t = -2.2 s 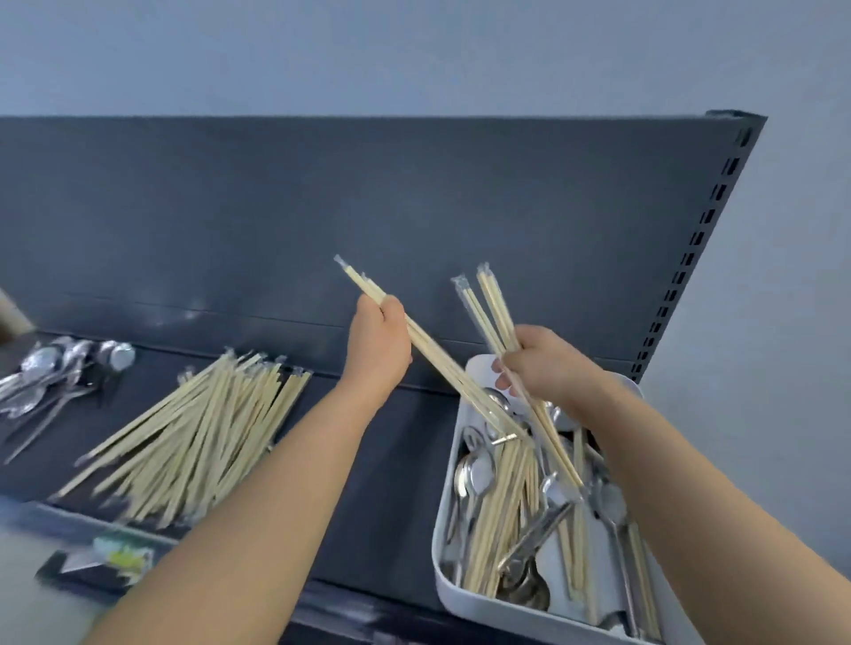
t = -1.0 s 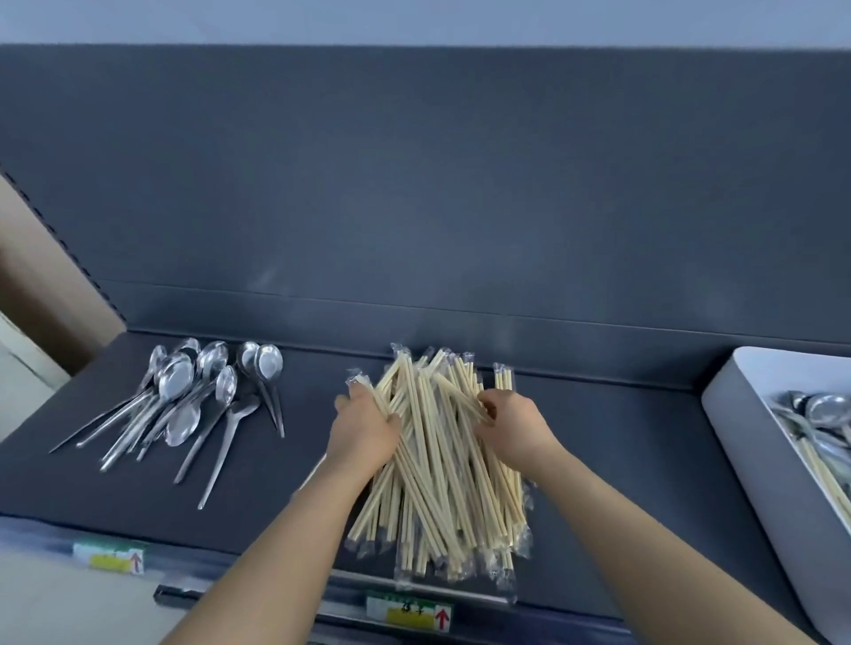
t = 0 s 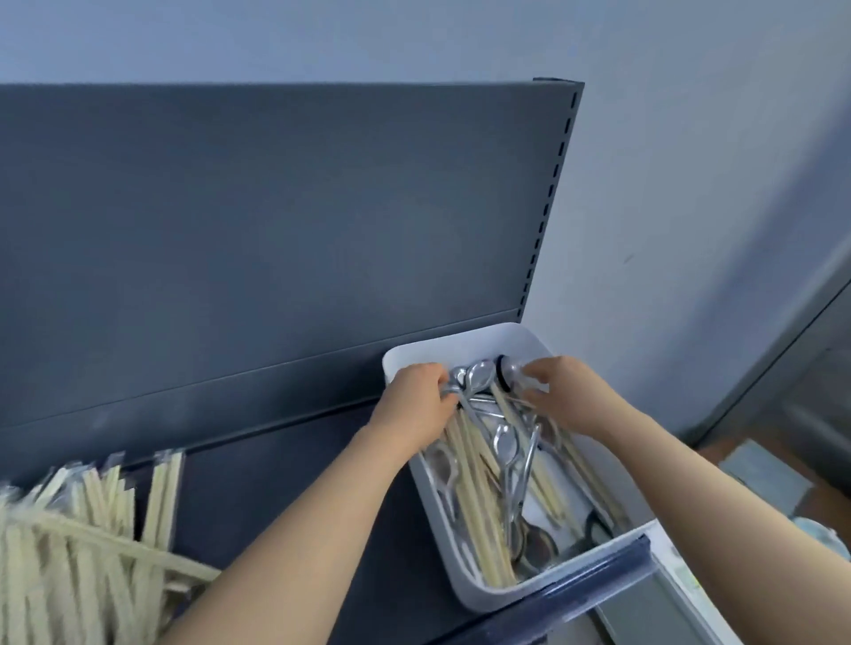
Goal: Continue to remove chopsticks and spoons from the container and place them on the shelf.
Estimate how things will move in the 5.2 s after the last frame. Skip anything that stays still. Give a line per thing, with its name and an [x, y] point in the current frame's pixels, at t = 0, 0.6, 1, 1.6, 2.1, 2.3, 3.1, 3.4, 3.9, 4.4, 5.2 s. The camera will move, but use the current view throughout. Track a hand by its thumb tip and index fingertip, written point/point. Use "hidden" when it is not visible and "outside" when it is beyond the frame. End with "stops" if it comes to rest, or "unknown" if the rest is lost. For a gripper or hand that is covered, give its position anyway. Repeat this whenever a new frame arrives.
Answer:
metal spoon: hidden hidden [448, 405] [447, 397] [451, 360] [391, 359] outside outside outside outside hidden
bunch of metal spoons: hidden hidden [491, 392] [499, 391] [486, 337] [424, 329] outside outside outside outside outside
left hand: [450, 391]/[443, 389] [443, 414]/[444, 421] [445, 425]/[437, 423] [446, 406]/[443, 422] [433, 364]/[441, 385] [366, 375]/[387, 374] outside outside outside outside outside/[98, 639]
right hand: [524, 391]/[525, 388] [471, 421]/[481, 416] [508, 399]/[513, 401] [509, 391]/[511, 395] [513, 347]/[493, 362] [454, 337]/[434, 349] outside outside outside outside outside/[248, 635]

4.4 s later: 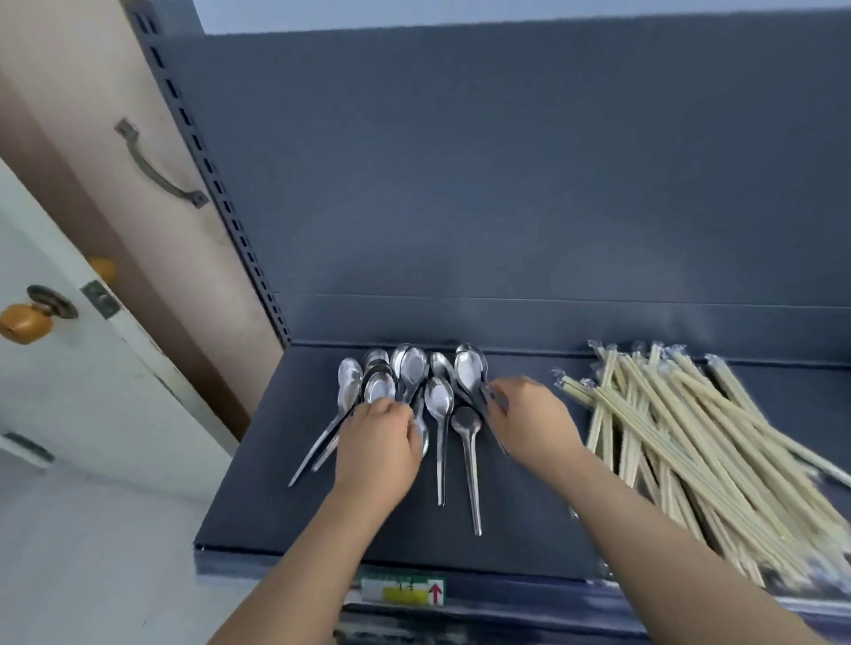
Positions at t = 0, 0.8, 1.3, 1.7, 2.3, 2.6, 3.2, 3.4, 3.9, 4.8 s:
bunch of wrapped chopsticks: hidden hidden outside outside outside outside outside outside outside [716, 470]
bunch of wrapped chopsticks: hidden hidden hidden hidden hidden outside outside outside outside [765, 454]
left hand: [414, 416]/[410, 420] outside outside outside outside outside outside outside outside [673, 406]/[661, 419]
right hand: [498, 398]/[503, 412] outside outside outside outside outside outside outside outside [748, 405]/[749, 401]

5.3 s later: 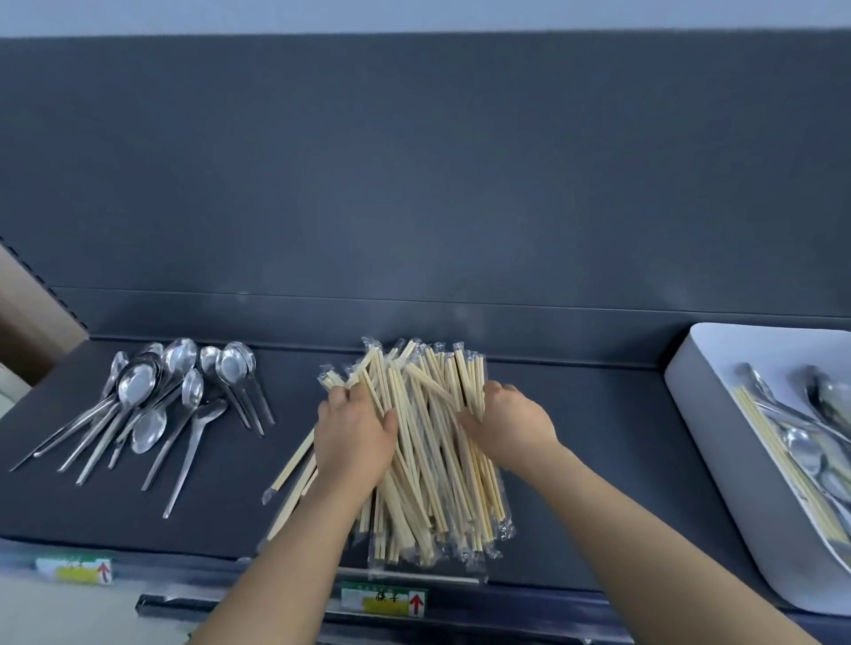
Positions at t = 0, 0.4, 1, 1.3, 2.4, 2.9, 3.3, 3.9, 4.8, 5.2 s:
bunch of metal spoons: hidden hidden [846, 498] outside outside [804, 380] [539, 431] [120, 506] [142, 413] [102, 417]
bunch of metal spoons: hidden hidden hidden outside [848, 434] [792, 370] [544, 411] [216, 450] [223, 396] [207, 404]
left hand: [391, 402]/[364, 389] [544, 358]/[524, 337] [839, 429]/[794, 405] [818, 464]/[795, 447] [820, 397]/[813, 393] [750, 322]/[743, 316] [497, 370]/[484, 371] [95, 442]/[72, 472] [156, 370]/[140, 377] [140, 370]/[139, 362]
right hand: [464, 404]/[488, 401] [640, 363]/[645, 353] outside outside/[845, 447] outside/[842, 384] [784, 325]/[789, 340] [534, 365]/[542, 397] [211, 415]/[208, 432] [219, 380]/[232, 380] [212, 386]/[210, 389]

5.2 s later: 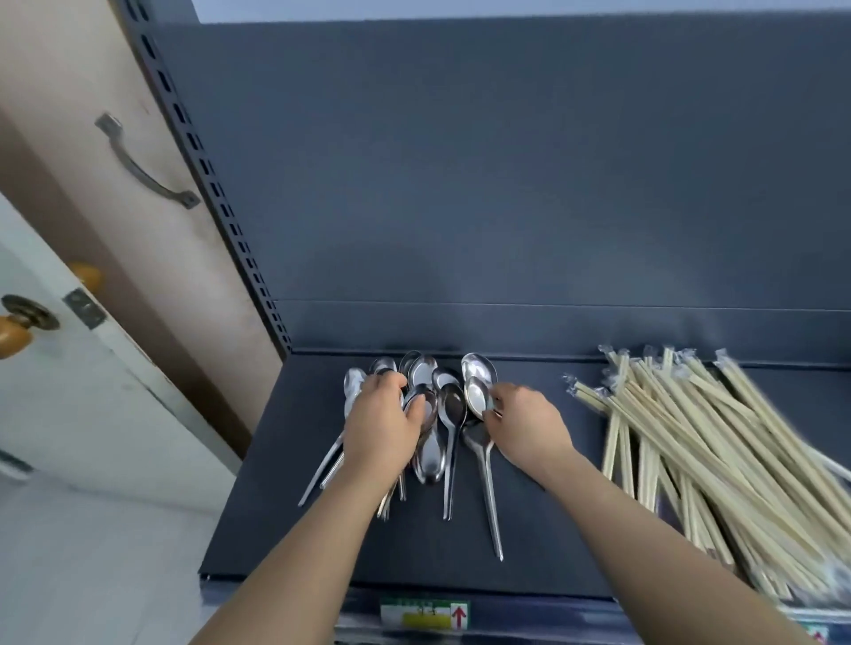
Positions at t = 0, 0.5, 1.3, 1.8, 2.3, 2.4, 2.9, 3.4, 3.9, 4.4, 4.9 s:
bunch of metal spoons: [403, 446] [421, 455] hidden hidden hidden hidden hidden hidden hidden hidden hidden
metal spoon: hidden hidden hidden hidden hidden hidden hidden outside outside outside [824, 533]
left hand: [418, 391]/[405, 381] [568, 458]/[565, 441] outside outside outside outside outside outside outside outside [807, 513]/[785, 503]
right hand: [495, 405]/[499, 409] [636, 471]/[632, 458] outside outside outside outside outside outside outside outside outside

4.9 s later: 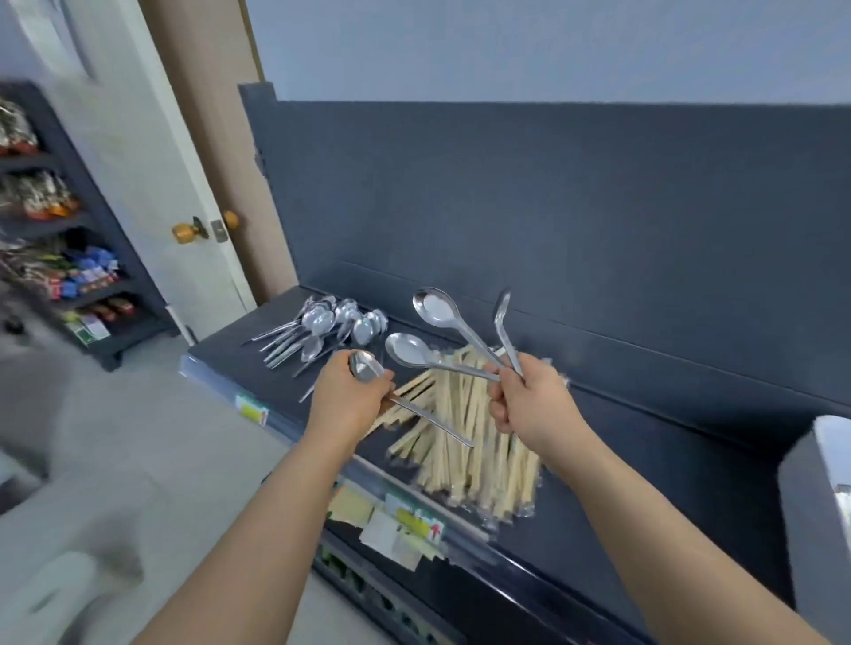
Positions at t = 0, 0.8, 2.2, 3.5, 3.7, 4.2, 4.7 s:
metal spoon: [403, 402] [294, 349] hidden hidden hidden hidden hidden
bunch of metal spoons: [473, 348] [353, 318] [329, 326] hidden hidden hidden hidden
left hand: [387, 377]/[376, 364] [294, 333]/[287, 335] [306, 317]/[309, 310] outside outside outside outside
right hand: [509, 370]/[486, 373] [369, 337]/[356, 336] [323, 337]/[343, 331] outside outside outside outside

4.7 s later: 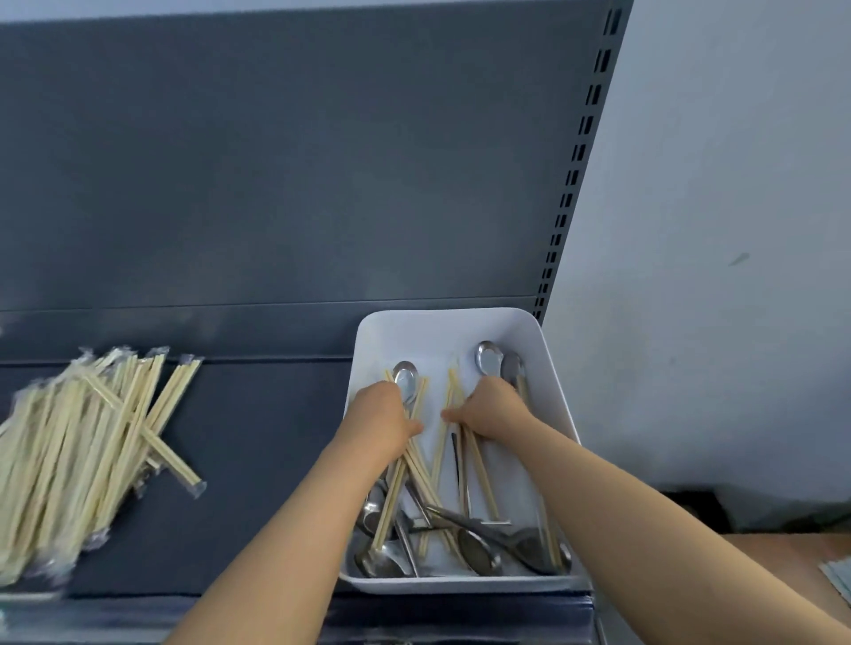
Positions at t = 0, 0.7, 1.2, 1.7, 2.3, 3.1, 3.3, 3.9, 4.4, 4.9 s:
bunch of wrapped chopsticks: [403, 463] [419, 451] [415, 435] [362, 322] [7, 373] [6, 453] [5, 455] outside hidden hidden
bunch of wrapped chopsticks: [465, 439] [497, 438] [492, 402] [454, 318] [116, 358] [79, 455] [83, 452] hidden hidden hidden
left hand: [417, 417]/[402, 414] [444, 424]/[410, 393] [426, 406]/[396, 356] [358, 296]/[361, 287] [25, 324]/[15, 307] [21, 414]/outside [23, 414]/outside [51, 387]/[70, 356] [365, 402]/[377, 372] [439, 386]/[418, 368]
right hand: [449, 417]/[476, 416] [484, 414]/[494, 418] [480, 382]/[490, 388] [440, 290]/[467, 298] [94, 296]/[116, 299] [63, 405]/[101, 389] [62, 409]/[115, 373] [92, 404]/[144, 382] [464, 431]/[487, 418] [488, 406]/[499, 406]

